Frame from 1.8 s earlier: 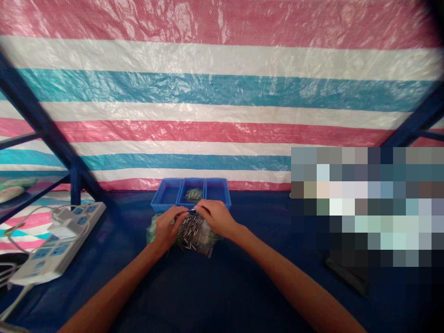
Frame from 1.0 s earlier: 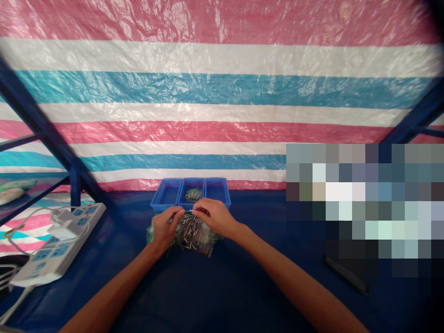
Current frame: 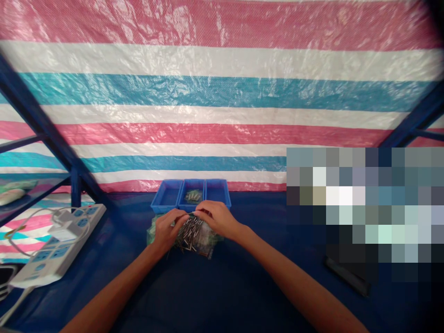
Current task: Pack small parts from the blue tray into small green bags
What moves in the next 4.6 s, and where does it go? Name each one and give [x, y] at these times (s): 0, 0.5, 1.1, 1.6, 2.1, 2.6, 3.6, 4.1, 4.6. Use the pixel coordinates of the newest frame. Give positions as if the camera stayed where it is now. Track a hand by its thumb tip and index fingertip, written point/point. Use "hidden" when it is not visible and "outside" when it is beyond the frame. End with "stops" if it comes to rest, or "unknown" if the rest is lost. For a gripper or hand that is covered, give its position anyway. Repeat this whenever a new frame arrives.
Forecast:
left hand: [187, 217]/[187, 219] [185, 218]/[189, 216] [185, 215]/[186, 208] [186, 216]/[187, 214] [185, 216]/[187, 222] [182, 216]/[187, 213] [179, 215]/[182, 210] [181, 216]/[184, 212] [184, 216]/[183, 208]

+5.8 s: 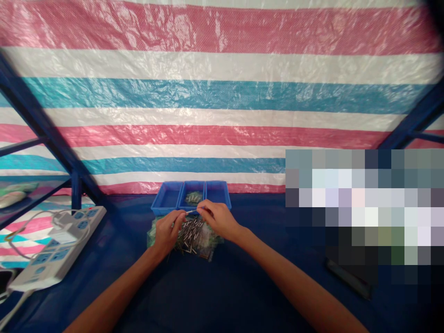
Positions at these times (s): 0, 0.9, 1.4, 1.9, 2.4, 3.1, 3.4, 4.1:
left hand: [183, 216]/[187, 217] [187, 220]/[189, 219] [182, 214]/[184, 219] [182, 212]/[183, 220] [177, 210]/[178, 202] [188, 218]/[188, 214] [185, 218]/[187, 217] [183, 219]/[187, 219]
right hand: [198, 211]/[197, 212] [198, 212]/[197, 215] [197, 214]/[197, 218] [200, 210]/[202, 217] [198, 212]/[202, 219] [197, 214]/[200, 221] [198, 213]/[195, 209] [198, 213]/[196, 214]

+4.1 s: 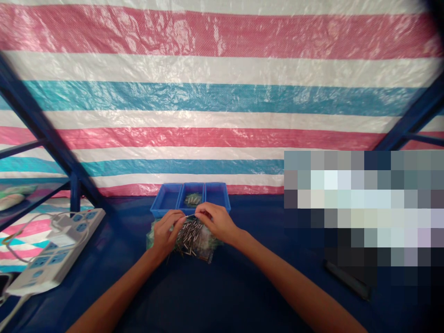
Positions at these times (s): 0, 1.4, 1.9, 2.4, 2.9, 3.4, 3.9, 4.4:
small silver metal pin: [190, 216] [191, 215] [192, 206] [188, 210] [193, 216] stops
left hand: [183, 221]/[187, 220] [183, 222]/[186, 216] [183, 218]/[186, 208] [179, 216]/[183, 210] [188, 221]/[191, 217] [187, 221]/[189, 217] [182, 219]/[186, 213] [182, 220]/[186, 213]
right hand: [197, 215]/[196, 216] [197, 216]/[194, 216] [201, 210]/[196, 207] [205, 211]/[198, 211] [205, 219]/[199, 215] [210, 202]/[204, 201] [203, 209]/[198, 210] [197, 220]/[195, 216]

